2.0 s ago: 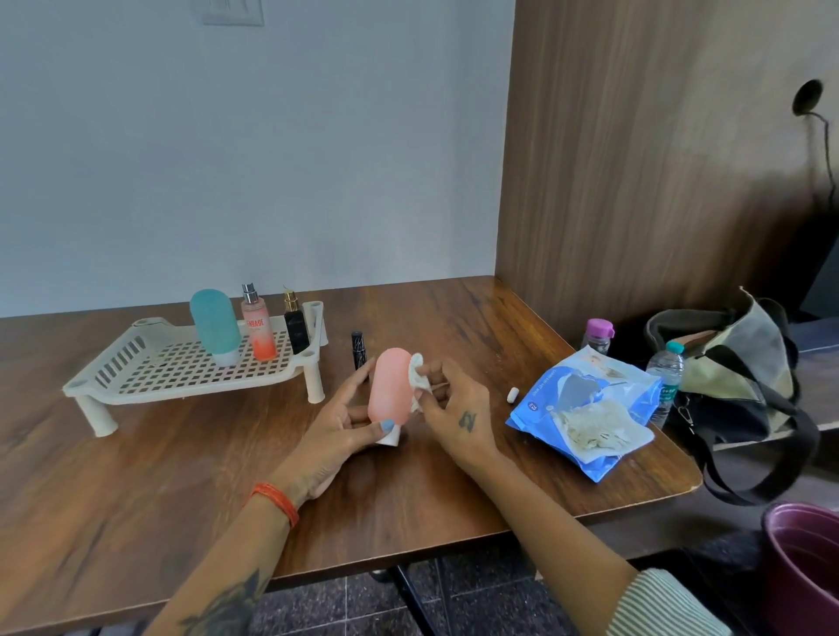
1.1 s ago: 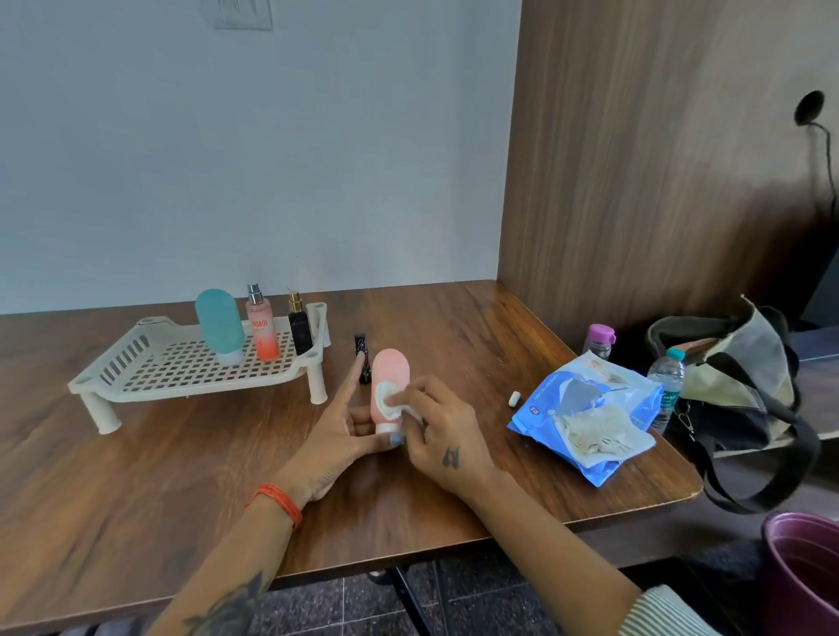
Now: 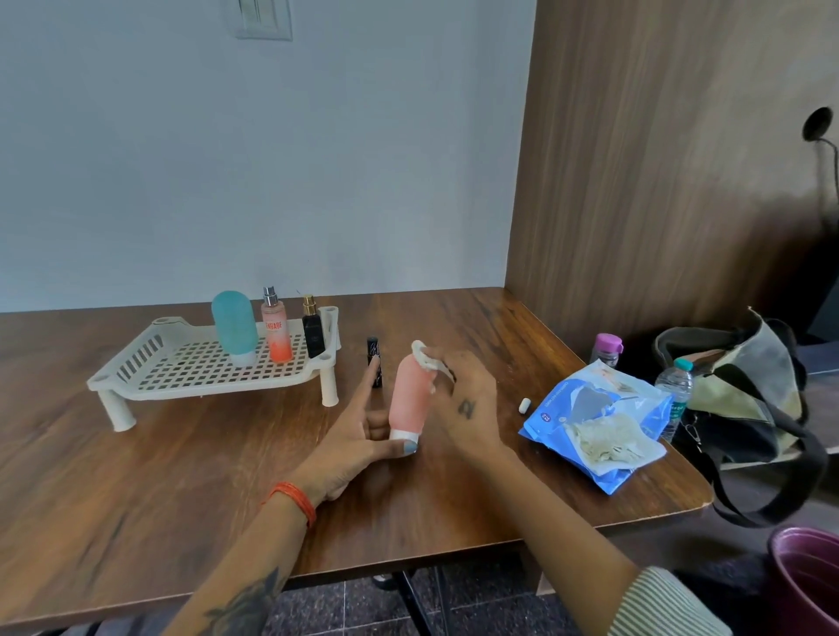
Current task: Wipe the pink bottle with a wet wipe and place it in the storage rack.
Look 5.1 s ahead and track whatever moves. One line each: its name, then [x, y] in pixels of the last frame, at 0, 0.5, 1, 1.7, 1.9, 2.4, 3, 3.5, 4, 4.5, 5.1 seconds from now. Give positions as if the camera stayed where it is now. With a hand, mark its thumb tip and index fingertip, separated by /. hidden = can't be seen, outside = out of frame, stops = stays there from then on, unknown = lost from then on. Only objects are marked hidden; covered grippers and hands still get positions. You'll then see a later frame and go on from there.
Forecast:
pink squeeze bottle: [410, 397] [397, 392] [410, 387] [398, 367] [393, 367] [401, 373] [405, 379] [321, 345] [178, 282] [182, 324] [186, 331]
white wet wipe: [426, 358] [410, 415] [388, 432] [403, 422] [413, 427] [445, 376] [442, 417] stops
left hand: [417, 447]/[378, 355] [417, 439]/[374, 357] [401, 423]/[382, 367] [403, 409]/[372, 346] [391, 403]/[362, 344] [395, 408]/[369, 346] [398, 410]/[374, 347] [251, 355]/[250, 327] [134, 306]/[152, 300] [150, 319]/[166, 319] [145, 321]/[158, 315]
right hand: [437, 368]/[432, 345] [425, 425]/[414, 407] [411, 431]/[396, 438] [387, 433]/[380, 414] [399, 441]/[393, 422] [455, 394]/[450, 371] [410, 345]/[402, 316] [324, 316]/[317, 299] [179, 262]/[171, 247] [184, 304]/[173, 293] [179, 311]/[170, 294]

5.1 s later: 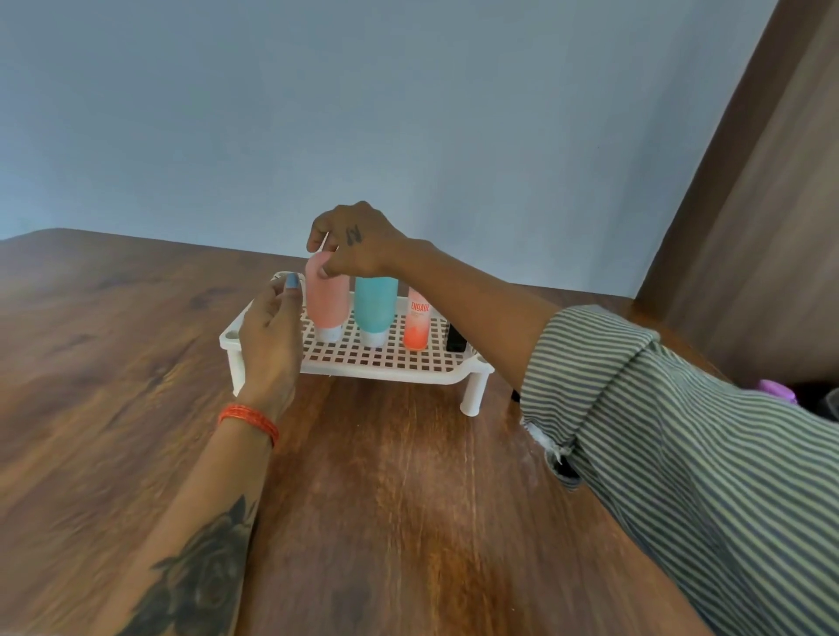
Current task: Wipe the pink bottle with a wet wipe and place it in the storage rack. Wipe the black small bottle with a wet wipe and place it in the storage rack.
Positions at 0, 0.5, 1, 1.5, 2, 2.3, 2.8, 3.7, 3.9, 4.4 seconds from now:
small slim black bottle: [515, 396] [515, 396] [515, 396] [515, 396] [532, 373] [553, 423] [561, 435] [548, 433] stops
white wet wipe: [617, 462] [617, 462] [617, 462] [593, 395] [553, 336] [589, 402] [607, 422] [566, 412] [565, 422] [561, 423]
left hand: [290, 278]/[298, 272] [405, 270]/[389, 233] [546, 413]/[551, 368] [529, 425]/[532, 391] [522, 419]/[529, 385] [574, 470]/[552, 387] [570, 485]/[568, 407] [562, 487]/[567, 423] [560, 485]/[563, 420] [560, 482]/[560, 385]
right hand: [319, 271]/[311, 250] [441, 198]/[442, 189] [609, 435]/[598, 411] [611, 385]/[583, 382] [538, 345]/[537, 349] [571, 380]/[570, 383] [600, 388]/[586, 394] [596, 425]/[567, 403] [590, 439]/[565, 415] [585, 435]/[567, 413]

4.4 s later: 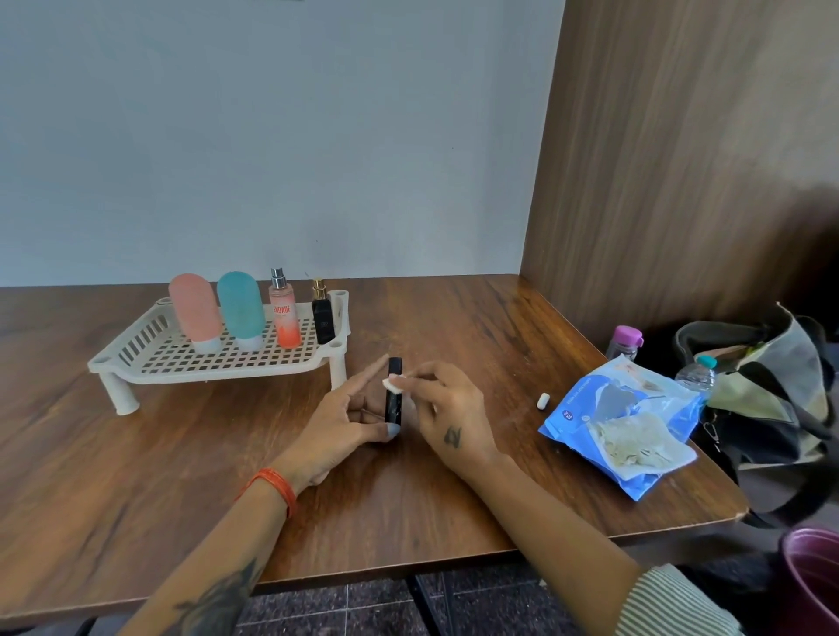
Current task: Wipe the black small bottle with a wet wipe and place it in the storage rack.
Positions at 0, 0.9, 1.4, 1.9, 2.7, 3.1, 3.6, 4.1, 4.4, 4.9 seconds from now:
white wet wipe: [392, 384] [396, 399] [389, 423] [391, 407] [397, 368] [405, 402] [410, 390] [402, 386] [411, 421] [400, 413]
left hand: [397, 432]/[391, 354] [397, 435]/[390, 351] [399, 432]/[386, 352] [398, 435]/[393, 353] [402, 447]/[394, 361] [402, 444]/[396, 358] [407, 437]/[396, 353] [410, 432]/[392, 356] [401, 430]/[374, 350] [402, 433]/[382, 347]
right hand: [413, 391]/[396, 376] [412, 397]/[388, 383] [404, 425]/[391, 420] [413, 406]/[396, 399] [417, 382]/[394, 364] [420, 390]/[402, 383] [417, 387]/[404, 377] [404, 392]/[401, 388] [414, 415]/[402, 412] [402, 404]/[399, 394]

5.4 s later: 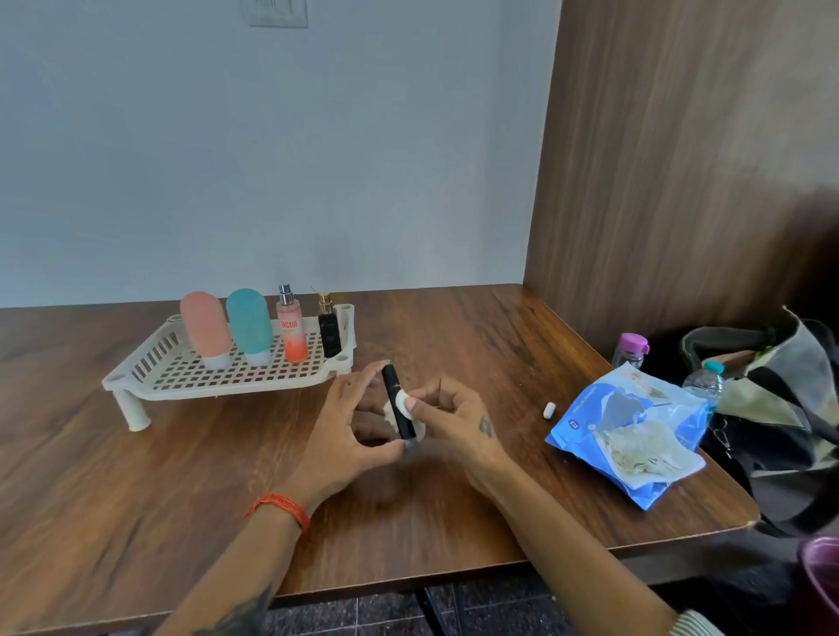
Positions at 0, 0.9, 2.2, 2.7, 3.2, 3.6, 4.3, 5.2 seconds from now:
white wet wipe: [406, 410] [404, 376] [417, 430] [417, 435] [418, 439] [421, 438] [431, 375] [408, 391]
right hand: [404, 402]/[409, 406] [406, 373]/[411, 368] [403, 425]/[415, 412] [407, 430]/[421, 415] [402, 433]/[417, 419] [410, 434]/[415, 424] [430, 374]/[426, 365] [416, 403]/[405, 401]

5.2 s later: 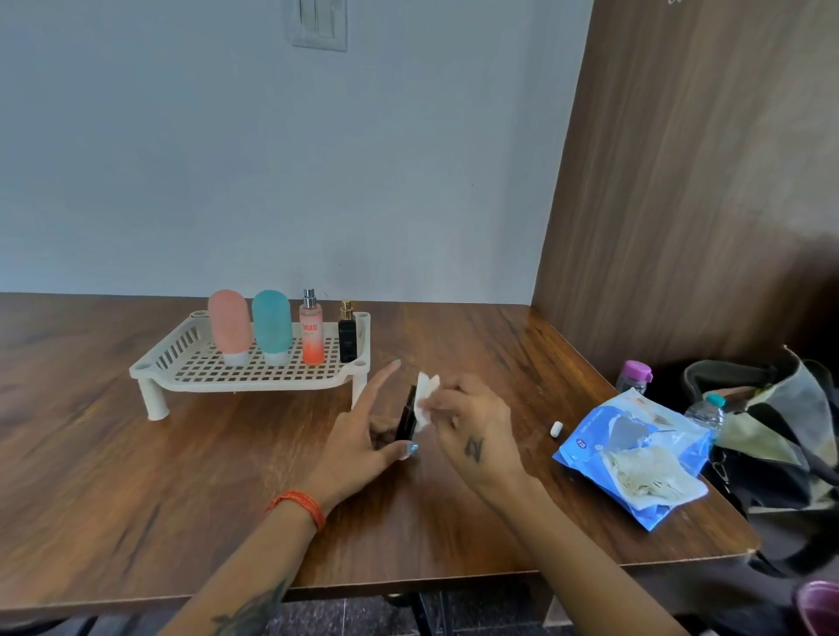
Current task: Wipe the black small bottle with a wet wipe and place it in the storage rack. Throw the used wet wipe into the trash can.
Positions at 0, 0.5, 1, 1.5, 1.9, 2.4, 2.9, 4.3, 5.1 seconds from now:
small slim black bottle: [408, 416] [411, 416] [404, 415] [321, 357] [220, 290] [187, 294] [189, 328] stops
white wet wipe: [425, 399] [446, 432] [450, 431] [450, 431] [450, 431] [450, 431] [450, 431] [450, 431] [491, 429]
left hand: [419, 443]/[402, 356] [419, 444]/[398, 359] [414, 437]/[390, 353] [291, 373]/[270, 328] [179, 286]/[193, 286] [161, 291]/[179, 289] [157, 295]/[174, 288] [357, 231]/[351, 217] [482, 418]/[498, 408]
right hand: [432, 411]/[421, 409] [456, 432]/[445, 420] [408, 385]/[401, 379] [328, 324]/[320, 315] [225, 260]/[216, 251] [192, 272]/[179, 273] [180, 304]/[178, 305] [366, 234]/[382, 222] [495, 421]/[494, 410]

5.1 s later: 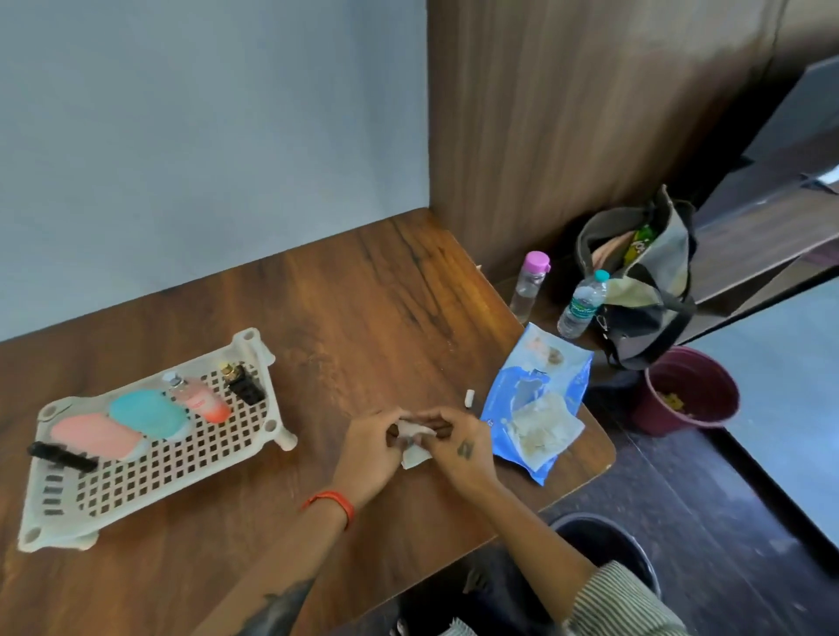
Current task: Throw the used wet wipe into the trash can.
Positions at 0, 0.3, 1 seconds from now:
white wet wipe: [416, 443] [550, 459] [692, 575]
left hand: [405, 437]/[418, 421] [542, 447]/[559, 437] [670, 548]/[681, 527]
right hand: [417, 436]/[414, 419] [557, 456]/[564, 450] [720, 573]/[723, 571]

